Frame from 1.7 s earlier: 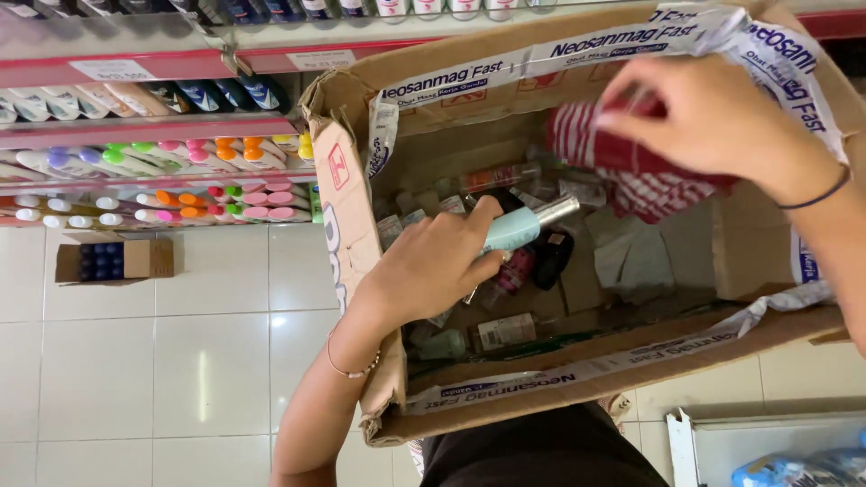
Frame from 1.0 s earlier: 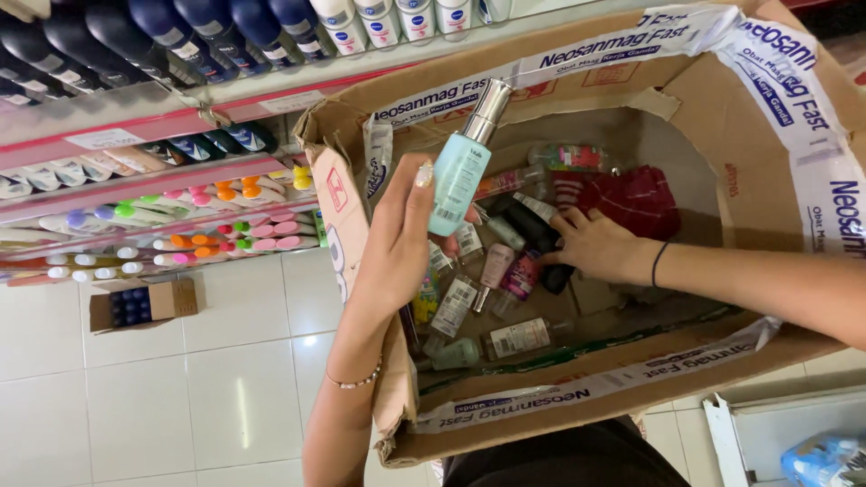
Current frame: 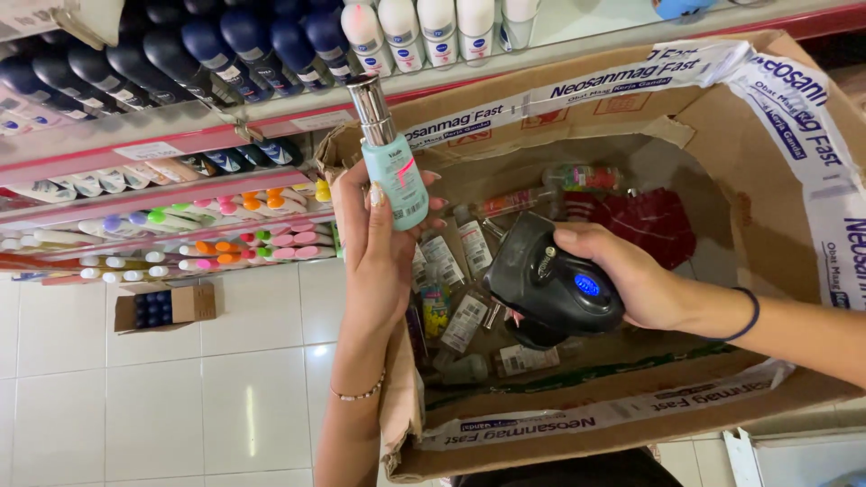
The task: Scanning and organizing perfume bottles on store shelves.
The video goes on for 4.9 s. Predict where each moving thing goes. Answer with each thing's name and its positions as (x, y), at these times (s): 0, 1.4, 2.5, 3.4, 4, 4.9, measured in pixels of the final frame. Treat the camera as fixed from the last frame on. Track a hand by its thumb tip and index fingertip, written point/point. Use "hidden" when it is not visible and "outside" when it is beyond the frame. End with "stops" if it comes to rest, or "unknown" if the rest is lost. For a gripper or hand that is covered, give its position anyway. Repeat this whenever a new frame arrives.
light blue perfume bottle: (391, 162) (488, 208) outside outside outside outside
left hand: (379, 194)/(384, 160) (482, 243)/(461, 193) outside outside outside outside
right hand: (559, 233)/(518, 279) (520, 276)/(504, 238) outside unknown

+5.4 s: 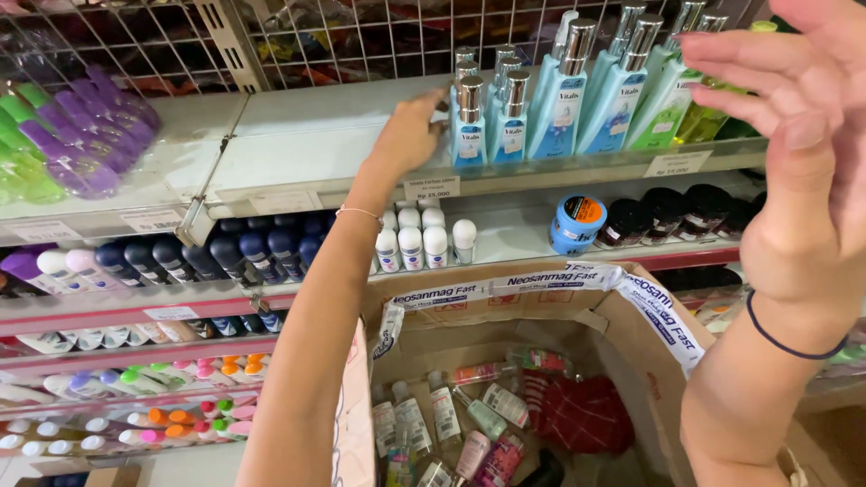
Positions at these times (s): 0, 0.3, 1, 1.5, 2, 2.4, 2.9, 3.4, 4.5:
mint green perfume bottle: (483, 415) (483, 415) (483, 415) (483, 415) (473, 434) (465, 447) (463, 466) (463, 466) (459, 475)
large taped cardboard box: (541, 395) (541, 395) (467, 438) (447, 443) (445, 438) (435, 431) (426, 437) (417, 439) (443, 474)
left hand: (437, 130)/(450, 88) (430, 248)/(439, 217) outside outside outside outside outside outside (323, 478)/outside
right hand: (803, 121)/(787, 42) (620, 194)/(602, 137) (439, 401)/(457, 386) outside/(408, 445) (453, 434)/(451, 408) (455, 447)/(464, 424) (455, 440)/(452, 433) (433, 419)/(439, 432) outside/(428, 469)

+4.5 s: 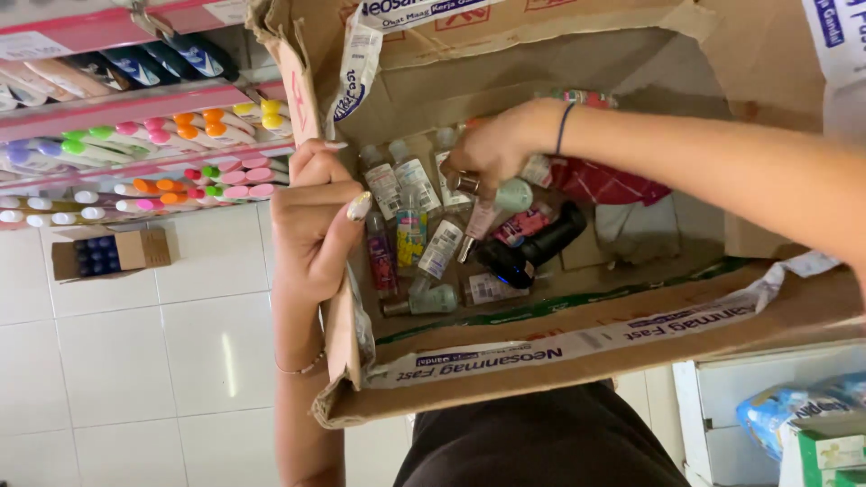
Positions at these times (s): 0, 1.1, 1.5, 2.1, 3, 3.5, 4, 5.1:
mint green perfume bottle: (498, 192) (475, 222) (474, 213) (438, 150) (595, 194) (598, 223) (609, 150) (613, 98)
beige wiping cloth: (636, 233) (613, 218) (622, 213) outside (650, 62) (637, 87) (716, 6) (591, 211)
large taped cardboard box: (568, 203) (536, 165) (546, 161) (580, 140) stops
left hand: (357, 208)/(346, 231) (484, 259)/(439, 222) (487, 253)/(439, 208) (479, 217)/(444, 145) (608, 231)/(638, 131) (621, 254)/(654, 172) (628, 226)/outside (592, 271)/outside
right hand: (487, 212)/(460, 187) (597, 214)/(595, 200) (582, 191)/(583, 182) (679, 30)/outside (597, 173)/(609, 72) (609, 186)/(631, 104) (661, 113)/(677, 2) (610, 212)/(579, 209)

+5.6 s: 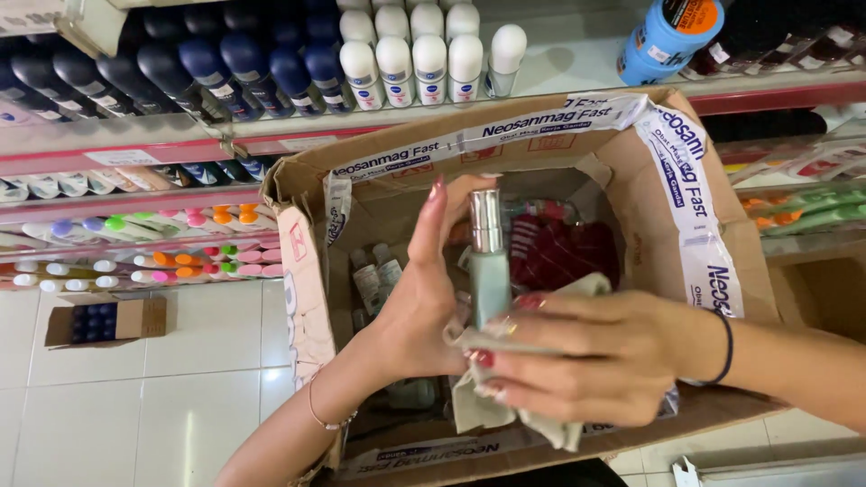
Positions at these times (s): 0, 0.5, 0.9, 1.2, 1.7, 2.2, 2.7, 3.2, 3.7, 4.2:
mint green perfume bottle: (490, 273) (506, 271) (522, 319) (505, 306) (481, 297) (526, 297) (558, 316) (530, 346) (529, 380) (474, 277)
beige wiping cloth: (521, 372) (525, 338) (599, 182) (518, 384) (563, 306) (537, 388) (545, 390) (544, 391) (558, 352) (515, 249)
left hand: (520, 348)/(437, 187) (519, 344)/(487, 244) (547, 389)/(476, 227) (486, 437)/(428, 184) (505, 423)/(408, 163) (515, 443)/(494, 198) (513, 472)/(537, 230) (505, 477)/(514, 224) (514, 451)/(512, 209) (512, 293)/(465, 261)
right hand: (532, 355)/(506, 348) (541, 335)/(507, 331) (593, 220)/(576, 206) (546, 392)/(519, 398) (566, 326)/(565, 309) (527, 363)/(505, 343) (526, 427)/(528, 414) (512, 345)/(524, 361) (530, 307)/(530, 290) (514, 285)/(500, 208)

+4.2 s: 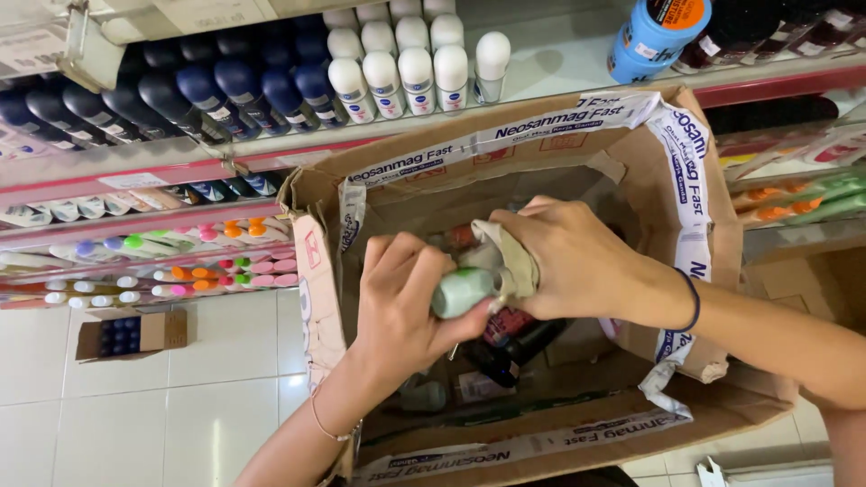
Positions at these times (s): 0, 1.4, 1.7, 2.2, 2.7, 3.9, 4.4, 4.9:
mint green perfume bottle: (464, 291) (484, 211) (524, 185) (502, 285) (428, 241) (440, 218) (460, 239) (461, 229)
beige wiping cloth: (507, 260) (516, 193) (563, 140) (508, 220) (479, 272) (515, 212) (524, 239) (535, 187)
left hand: (503, 305)/(454, 276) (481, 263)/(485, 228) (463, 264)/(441, 234) (490, 297)/(458, 202) (456, 256)/(413, 221) (412, 220)/(389, 191) (420, 227)/(408, 169) (419, 223)/(402, 174)
right hand: (508, 295)/(490, 220) (508, 246)/(509, 162) (524, 198)/(528, 168) (494, 247)/(471, 221) (510, 291)/(468, 187) (487, 243)/(485, 187) (508, 314)/(515, 221) (538, 232)/(509, 195)

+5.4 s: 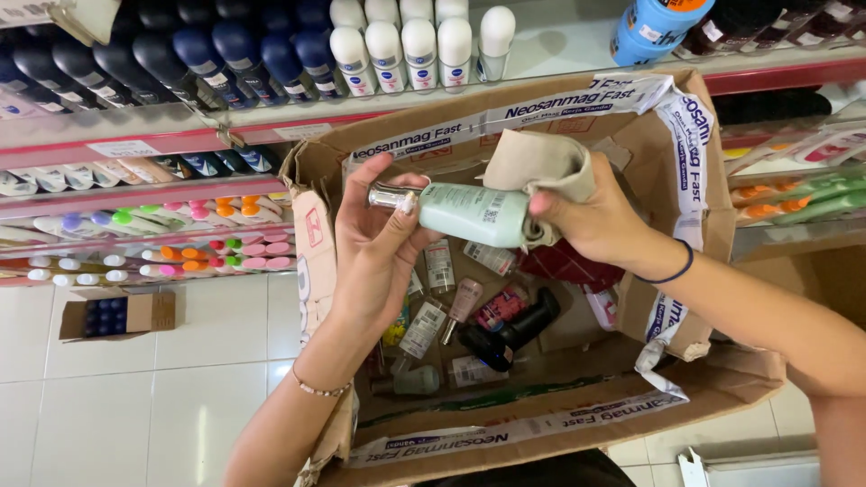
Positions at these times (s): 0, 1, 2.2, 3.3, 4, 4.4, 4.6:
mint green perfume bottle: (460, 212) (470, 269) (382, 317) (372, 312) (351, 295) (424, 259) (430, 250)
beige wiping cloth: (541, 173) (512, 266) (494, 194) (396, 216) (472, 157) (446, 273) (465, 256)
left hand: (414, 205)/(388, 155) (458, 253)/(429, 213) (420, 294)/(402, 251) (383, 296)/(372, 318) (387, 313)/(356, 268) (398, 323)/(400, 235) (426, 340)/(408, 245)
right hand: (525, 214)/(509, 160) (501, 274)/(473, 246) (533, 152)/(482, 155) (391, 194)/(376, 207) (441, 179)/(444, 165) (421, 326)/(412, 197) (433, 290)/(418, 213)

